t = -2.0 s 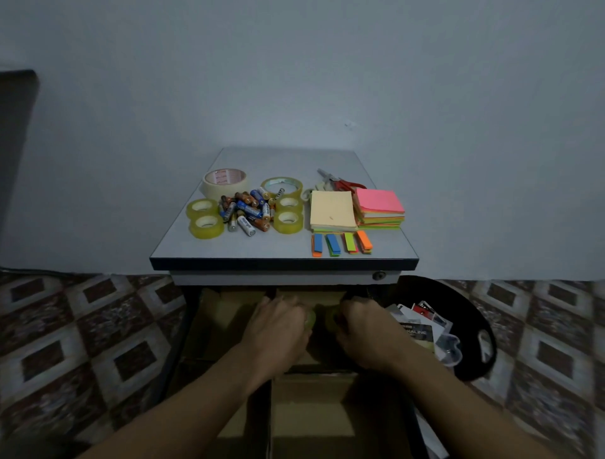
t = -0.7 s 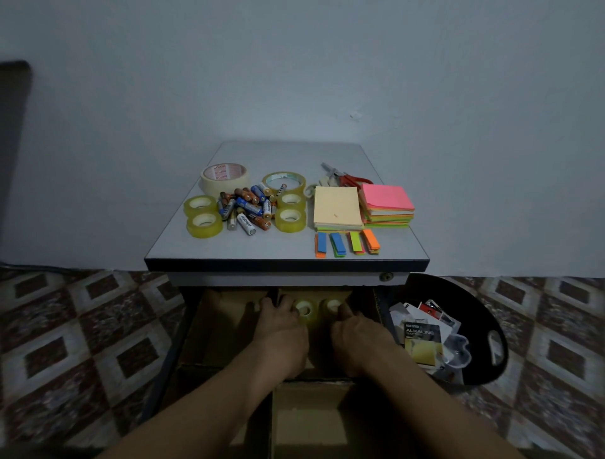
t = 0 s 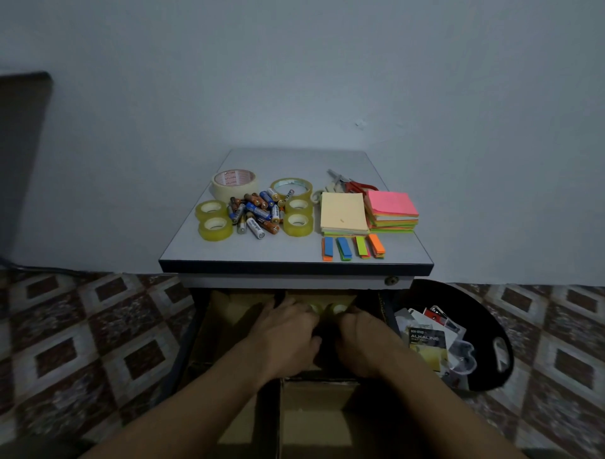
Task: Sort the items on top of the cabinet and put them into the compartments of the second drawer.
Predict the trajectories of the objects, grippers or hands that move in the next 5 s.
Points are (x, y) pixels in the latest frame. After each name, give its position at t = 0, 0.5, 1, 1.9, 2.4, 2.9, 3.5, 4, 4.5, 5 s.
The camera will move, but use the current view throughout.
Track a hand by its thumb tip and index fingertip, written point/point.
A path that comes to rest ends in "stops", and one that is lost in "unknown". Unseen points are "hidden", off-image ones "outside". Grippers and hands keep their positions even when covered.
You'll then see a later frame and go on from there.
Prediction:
bunch of orange and dark batteries: hidden hidden hidden hidden hidden hidden (238, 186) (233, 324) (256, 421) hidden
pair of blue and white batteries: hidden hidden hidden (267, 193) (267, 191) (270, 188) (278, 185) (276, 284) (275, 331) (278, 333)
left hand: (321, 334)/(313, 328) (269, 262)/(267, 261) (261, 199)/(253, 181) (269, 209)/(263, 195) (269, 204)/(265, 189) (265, 201)/(259, 186) (254, 202)/(248, 183) (246, 343)/(253, 307) (257, 432)/(261, 411) (263, 432)/(267, 412)
right hand: (331, 337)/(336, 332) (301, 292)/(297, 291) (290, 195)/(283, 179) (270, 211)/(260, 194) (272, 208)/(265, 193) (277, 203)/(268, 184) (283, 201)/(278, 184) (273, 304)/(269, 270) (271, 352)/(268, 311) (272, 353)/(271, 315)

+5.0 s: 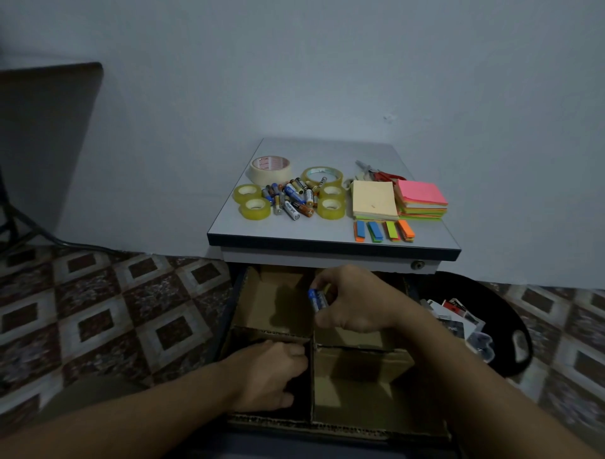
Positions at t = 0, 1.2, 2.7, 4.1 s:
pair of blue and white batteries: (318, 300) (240, 370) stops
left hand: (295, 391)/(299, 375) (231, 293)/(234, 302) (243, 239)/(243, 242) (291, 218)/(299, 212)
right hand: (310, 319)/(307, 287) (250, 384)/(250, 379) (270, 262)/(269, 262) (291, 215)/(300, 209)

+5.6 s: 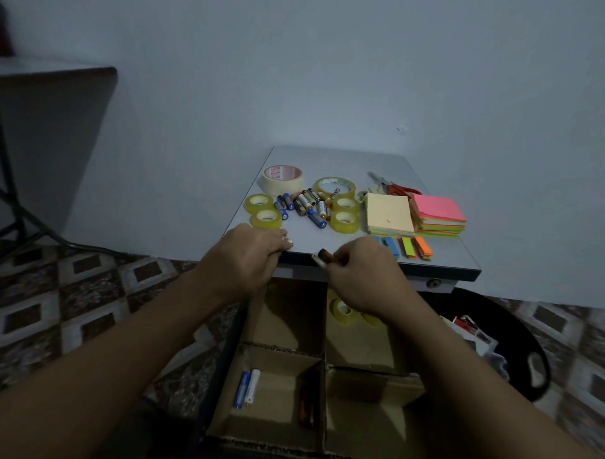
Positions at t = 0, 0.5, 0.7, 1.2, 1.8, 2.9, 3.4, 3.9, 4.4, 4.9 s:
pair of white and brown batteries: (322, 258) (252, 397) (247, 388) (252, 390) (282, 396) stops
slim dark and copper battery: (285, 241) (256, 253) (247, 259) (248, 266) (267, 325) (287, 406) hidden hidden hidden hidden
left hand: (276, 253)/(287, 242) (247, 271)/(256, 255) (238, 275)/(246, 260) (239, 278)/(248, 264) (263, 321)/(273, 320) (295, 387)/(295, 380) (275, 394)/(272, 383) (270, 382)/(267, 375) (302, 403)/(283, 385) (278, 399)/(264, 380)
right hand: (324, 264)/(324, 268) (251, 386)/(257, 402) (242, 378)/(248, 388) (256, 388)/(261, 388) (310, 345)/(307, 344) (329, 316)/(323, 323) (333, 316)/(326, 321) (330, 322)/(323, 322) (323, 321)/(316, 323) (324, 324)/(318, 322)

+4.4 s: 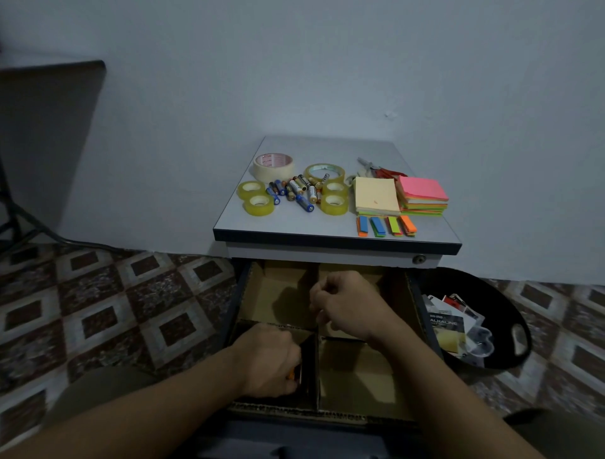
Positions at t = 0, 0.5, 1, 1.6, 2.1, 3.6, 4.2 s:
slim blue battery: hidden hidden hidden hidden (279, 189) hidden (275, 222)
left hand: (298, 372)/(280, 357) (276, 369)/(263, 354) (302, 379)/(286, 360) (304, 339)/(276, 344) (276, 189)/(278, 188) (288, 226)/(284, 231) (273, 226)/(272, 225)
right hand: (315, 295)/(308, 296) (316, 298)/(311, 297) (313, 298)/(308, 296) (322, 283)/(318, 283) (316, 198)/(319, 202) (305, 218)/(307, 196) (303, 232)/(298, 216)

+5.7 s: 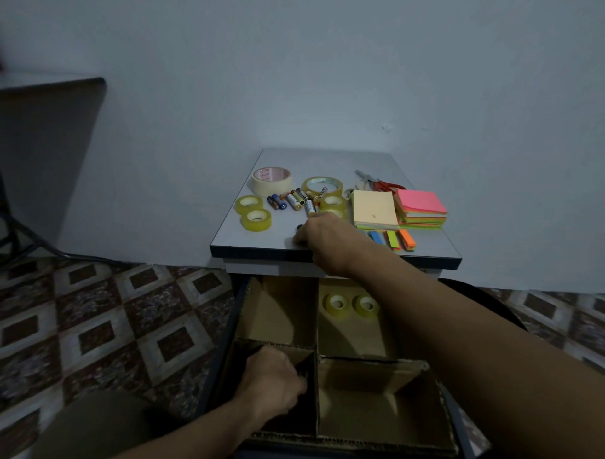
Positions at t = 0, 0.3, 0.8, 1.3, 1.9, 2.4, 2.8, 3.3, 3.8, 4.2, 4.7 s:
blue AA battery: hidden hidden hidden hidden (314, 313) (313, 314) (294, 355) (271, 372) (249, 389) stops
black and gold battery: (301, 228) (297, 233) (291, 241) (271, 311) (273, 373) (278, 379) (283, 383) stops
left hand: (301, 387)/(297, 385) (287, 361)/(282, 374) (252, 292)/(258, 308) (272, 300)/(262, 319) (278, 356)/(264, 356) (287, 360)/(286, 373) (227, 304)/(218, 331) (220, 312)/(218, 334) (222, 313)/(221, 333) (223, 311)/(217, 333) (220, 313)/(215, 335)
right hand: (309, 247)/(295, 237) (307, 248)/(296, 238) (299, 251)/(279, 241) (284, 327)/(258, 313) (299, 320)/(289, 308) (295, 320)/(288, 314) (286, 333)/(281, 331) (243, 366)/(241, 374) (263, 382)/(252, 379) (262, 399)/(262, 400) (252, 402)/(230, 415)

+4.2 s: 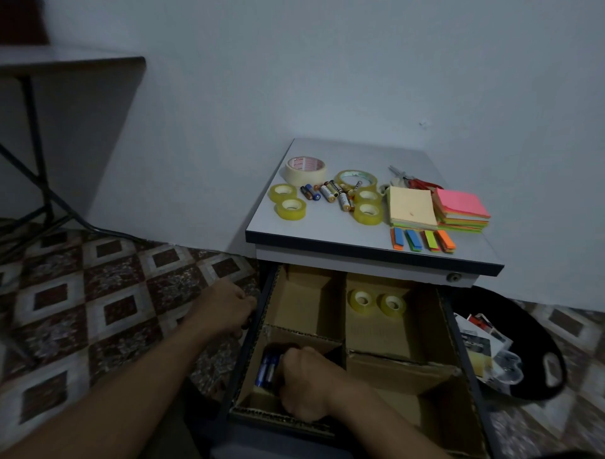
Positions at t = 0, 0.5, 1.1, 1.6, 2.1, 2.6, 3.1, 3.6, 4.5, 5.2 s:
bunch of blue batteries: (310, 193) (310, 193) (310, 193) (314, 195) (318, 198) (322, 201) (318, 214) (315, 229) (306, 226) (306, 226)
bunch of silver and gold batteries: (330, 191) (330, 191) (330, 191) (331, 190) (331, 200) (344, 206) hidden hidden (338, 230) (332, 227)
left hand: (253, 296)/(246, 317) (250, 298)/(244, 319) (291, 190)/(300, 188) (317, 190)/(319, 187) (317, 193)/(321, 199) (331, 195)/(319, 197) (330, 203)/(324, 209) (326, 226)/(315, 231) (303, 226)/(298, 227) (304, 226)/(297, 227)
right hand: (288, 386)/(288, 387) (280, 388)/(257, 398) (337, 216)/(321, 219) (331, 187)/(326, 188) (326, 198)/(329, 200) (330, 207)/(336, 204) (331, 211)/(340, 211) (326, 223)/(337, 214) (334, 229)/(338, 223) (334, 226)/(341, 227)

